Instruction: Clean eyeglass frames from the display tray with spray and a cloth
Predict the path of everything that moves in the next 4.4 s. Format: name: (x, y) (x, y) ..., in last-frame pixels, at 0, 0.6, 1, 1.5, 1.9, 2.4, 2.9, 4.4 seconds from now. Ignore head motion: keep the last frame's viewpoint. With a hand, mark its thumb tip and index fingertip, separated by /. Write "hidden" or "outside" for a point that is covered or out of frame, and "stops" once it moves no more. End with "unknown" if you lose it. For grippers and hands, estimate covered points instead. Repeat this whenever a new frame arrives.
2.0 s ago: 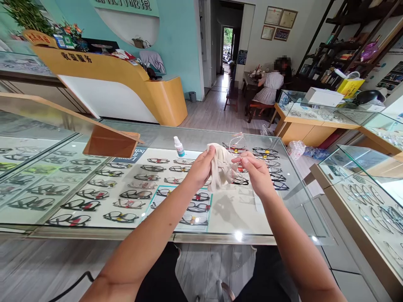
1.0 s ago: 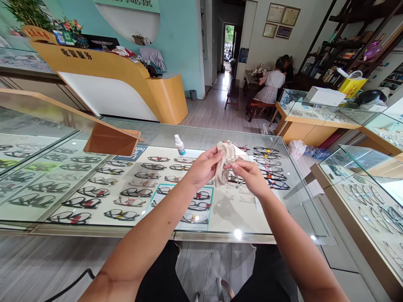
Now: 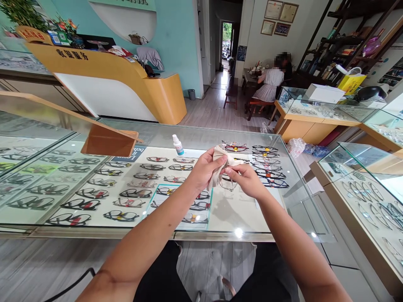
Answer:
beige cleaning cloth: (220, 163) (222, 160) (218, 167) (218, 164) (223, 167) (228, 174) (231, 169) (219, 152)
clear-framed eyeglasses: (227, 172) (227, 163) (228, 168) (226, 168) (235, 151) (236, 152) (238, 151) (235, 153)
left hand: (229, 157)/(225, 155) (227, 159)/(229, 152) (223, 150)/(223, 159) (228, 154)/(223, 159) (221, 147)/(225, 151) (235, 160)/(240, 162) (241, 168)/(242, 161) (208, 152)/(218, 137)
right hand: (225, 170)/(219, 177) (232, 164)/(226, 173) (228, 167)/(222, 177) (226, 168)/(220, 177) (242, 156)/(234, 165) (239, 157)/(229, 162) (242, 154)/(232, 159) (239, 159)/(231, 168)

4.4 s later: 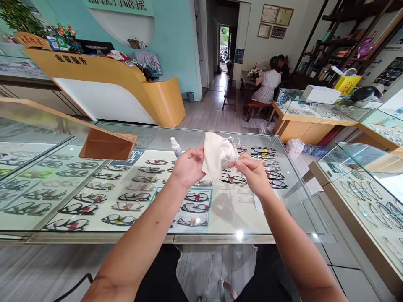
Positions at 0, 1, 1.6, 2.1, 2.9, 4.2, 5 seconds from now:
beige cleaning cloth: (217, 154) (226, 152) (219, 160) (214, 164) (191, 157) (194, 165) (194, 165)
clear-framed eyeglasses: (232, 154) (229, 164) (224, 171) (222, 171) (235, 159) (220, 144) (230, 77)
left hand: (206, 154)/(216, 139) (223, 158)/(219, 150) (227, 159)/(225, 155) (215, 149)/(215, 162) (190, 136)/(183, 157) (213, 146)/(202, 135) (222, 103)/(190, 55)
right hand: (236, 161)/(229, 169) (229, 165)/(223, 173) (224, 168)/(228, 180) (223, 168)/(222, 179) (241, 157)/(234, 166) (238, 158)/(244, 141) (246, 112)/(273, 73)

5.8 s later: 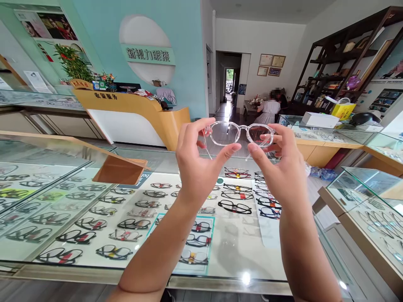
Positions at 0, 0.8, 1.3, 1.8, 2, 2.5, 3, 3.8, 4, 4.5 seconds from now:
left hand: (242, 149)/(215, 121) (242, 147)/(212, 121) (240, 143)/(218, 124) (235, 140)/(212, 122) (237, 141)/(212, 121) (241, 145)/(214, 122) (240, 145)/(216, 123) stops
right hand: (251, 148)/(266, 128) (252, 146)/(269, 132) (255, 144)/(276, 126) (250, 142)/(268, 123) (248, 143)/(267, 124) (250, 143)/(267, 124) (252, 143)/(269, 122) (249, 144)/(265, 128) (249, 144)/(263, 129) (249, 143)/(260, 133)

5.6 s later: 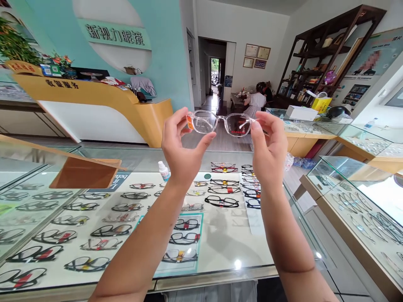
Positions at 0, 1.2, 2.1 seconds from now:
clear-framed eyeglasses: (221, 122) (227, 141) (226, 137)
left hand: (218, 138)/(189, 110) (232, 153)/(218, 127) (231, 154)/(212, 115)
right hand: (250, 128)/(253, 108) (240, 142)/(238, 146) (235, 140)/(233, 144)

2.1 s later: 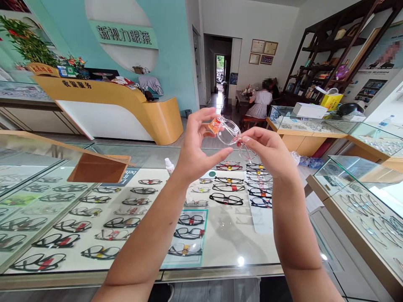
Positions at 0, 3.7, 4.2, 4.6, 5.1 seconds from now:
clear-framed eyeglasses: (232, 135) hidden (229, 165) stops
dark red eyeglasses: (229, 166) (234, 166) (240, 147) (220, 150) (223, 165)
left hand: (236, 152)/(217, 113) (230, 168)/(233, 172) (236, 155)/(243, 149) (217, 160)/(222, 152) (221, 178)/(225, 169)

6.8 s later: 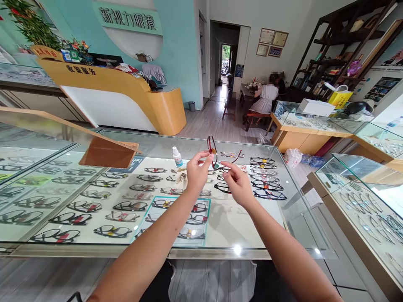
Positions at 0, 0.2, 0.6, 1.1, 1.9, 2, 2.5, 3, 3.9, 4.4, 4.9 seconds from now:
dark red eyeglasses: (212, 153) (218, 154) (219, 156) (224, 157) (233, 163) (232, 163) (233, 161) (234, 162) (236, 161) (233, 164) (223, 171)
small white spray bottle: (178, 157) (178, 157) (178, 157) (178, 157) (178, 157) (178, 157) (178, 157) (177, 157) (184, 148) (198, 162) (212, 169)
left hand: (213, 154)/(211, 155) (218, 158)/(216, 158) (218, 159)/(218, 158) (223, 163)/(222, 163) (223, 161)/(223, 163) (218, 157)/(214, 168) (161, 139)/(169, 145) (160, 146)/(169, 154) (189, 142)/(190, 151) (183, 144)/(199, 171) (210, 155)/(213, 176)
right hand: (224, 174)/(220, 166) (220, 180)/(217, 161) (223, 177)/(225, 156) (234, 167)/(235, 153) (228, 169)/(226, 168) (228, 169)/(227, 168) (231, 167)/(227, 168) (233, 166)/(227, 171) (236, 164)/(228, 167) (233, 166)/(225, 171) (224, 171)/(216, 180)

